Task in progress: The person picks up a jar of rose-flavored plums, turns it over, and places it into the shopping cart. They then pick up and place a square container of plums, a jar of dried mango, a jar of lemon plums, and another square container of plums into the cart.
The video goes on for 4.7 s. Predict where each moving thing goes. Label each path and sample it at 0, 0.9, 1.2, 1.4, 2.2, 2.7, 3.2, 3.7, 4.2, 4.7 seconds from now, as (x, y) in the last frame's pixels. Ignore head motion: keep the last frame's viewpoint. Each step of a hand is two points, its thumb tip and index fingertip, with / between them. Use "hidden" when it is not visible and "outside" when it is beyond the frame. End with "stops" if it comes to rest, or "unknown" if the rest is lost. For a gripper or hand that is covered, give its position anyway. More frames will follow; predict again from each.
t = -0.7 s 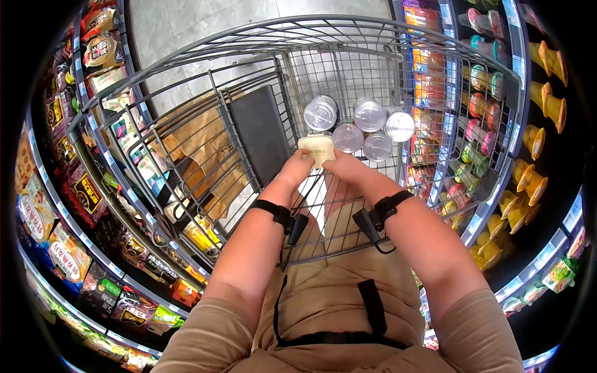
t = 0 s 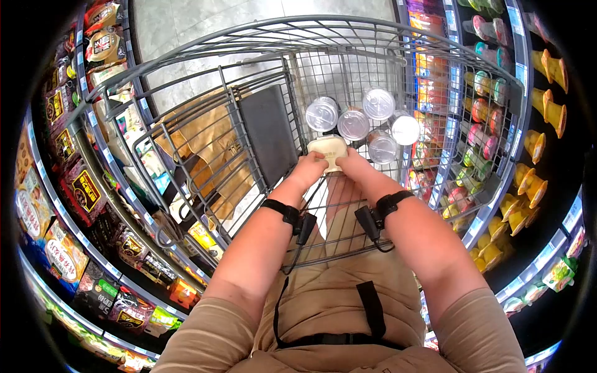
square plum container with cream lid: (327, 152) (308, 208) (272, 296) (265, 370) outside outside outside outside outside outside
left hand: (326, 161)/(322, 154) (284, 235)/(282, 210) (230, 329)/(230, 315) outside unknown
right hand: (336, 159)/(343, 148) (331, 208)/(335, 205) (308, 298)/(309, 281) outside/(303, 349) outside outside outside outside outside outside

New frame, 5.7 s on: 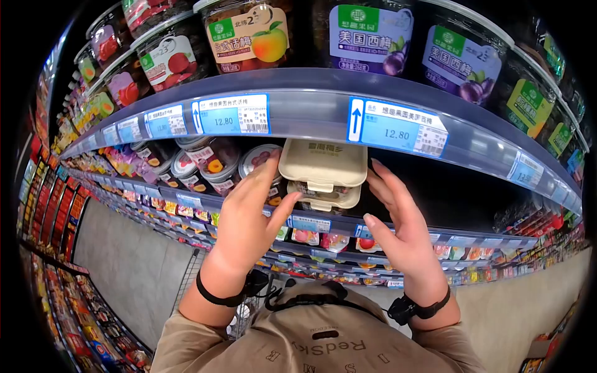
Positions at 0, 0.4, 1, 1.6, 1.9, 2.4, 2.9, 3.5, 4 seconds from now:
left hand: (292, 191)/(276, 152) (253, 268)/(242, 239) (180, 340)/(168, 327) outside outside outside/(163, 370) (205, 344)/(204, 341) (223, 331)/(218, 332) (222, 331)/(218, 331)
right hand: (368, 216)/(373, 164) (389, 247)/(384, 221) (304, 307)/(295, 301) (185, 366)/(181, 362) (173, 371)/(171, 368) (183, 348)/(183, 346) (207, 327)/(212, 326) (219, 329)/(227, 322) (221, 328)/(227, 322)

